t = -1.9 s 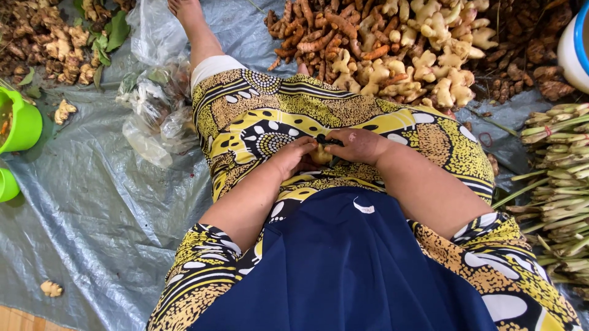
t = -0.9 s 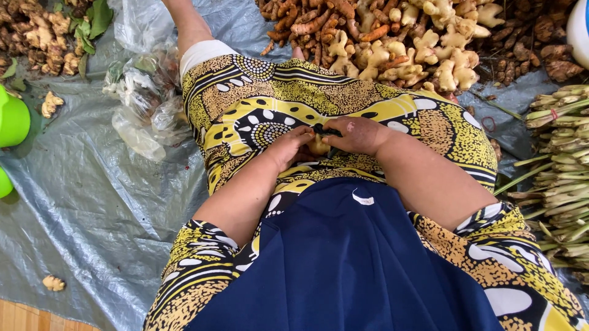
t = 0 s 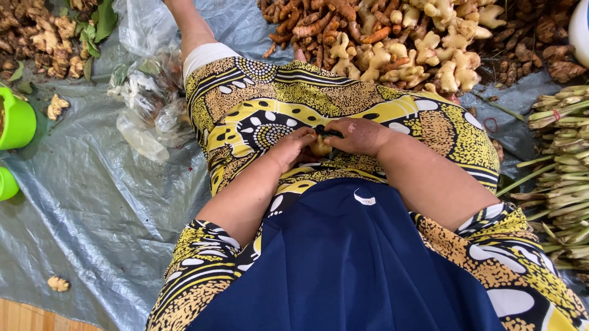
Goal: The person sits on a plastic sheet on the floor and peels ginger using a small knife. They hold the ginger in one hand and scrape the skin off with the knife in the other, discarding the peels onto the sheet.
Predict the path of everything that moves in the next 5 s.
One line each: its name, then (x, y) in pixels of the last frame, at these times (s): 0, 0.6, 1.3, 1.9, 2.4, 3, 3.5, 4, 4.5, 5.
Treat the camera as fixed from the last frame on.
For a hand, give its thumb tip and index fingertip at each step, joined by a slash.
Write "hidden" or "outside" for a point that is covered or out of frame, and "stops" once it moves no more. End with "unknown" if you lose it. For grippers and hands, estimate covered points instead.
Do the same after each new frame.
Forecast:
pale ginger piece: (319, 146) (320, 147) (320, 147) (320, 147) (319, 149) (319, 149) (314, 147) (314, 144) (314, 134) (323, 134)
dark green scouring pad: (329, 132) (329, 133) (328, 133) (328, 133) (328, 134) (327, 134) (328, 138) (331, 143) (352, 98) (318, 108)
left hand: (316, 136)/(318, 134) (319, 138)/(322, 135) (321, 139)/(323, 136) (319, 139)/(322, 137) (316, 138)/(321, 136) (317, 139)/(321, 137) (310, 137)/(314, 134) (314, 136)/(319, 131) (308, 127)/(311, 125) (316, 126)/(320, 126)
right hand: (323, 138)/(323, 129) (323, 138)/(324, 129) (323, 139)/(323, 130) (323, 141)/(324, 132) (324, 141)/(324, 132) (324, 141)/(323, 132) (324, 142)/(324, 132) (329, 138)/(323, 130) (368, 75)/(366, 66) (323, 110)/(322, 110)

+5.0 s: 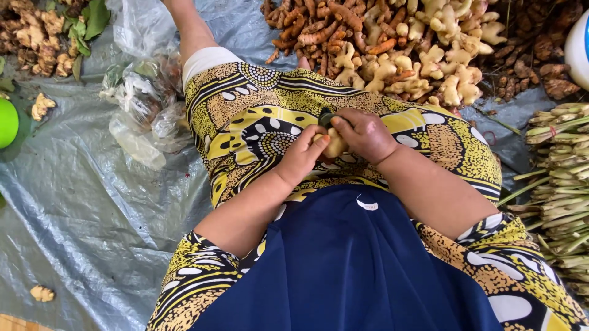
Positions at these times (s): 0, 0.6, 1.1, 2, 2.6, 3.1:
pale ginger piece: (331, 143) (327, 147) (316, 121) (341, 148) (340, 149) (334, 154)
dark green scouring pad: (327, 118) (322, 123) (335, 128) (343, 123) (344, 122) (336, 135)
left hand: (325, 135)/(327, 135) (321, 133)/(323, 133) (332, 136)/(330, 118) (352, 163)/(345, 139) (351, 164)/(343, 144) (347, 165)/(340, 160)
right hand: (332, 120)/(330, 119) (328, 128)/(322, 115) (331, 118)/(333, 105) (342, 113)/(338, 111) (336, 122)/(332, 116) (327, 137)/(323, 124)

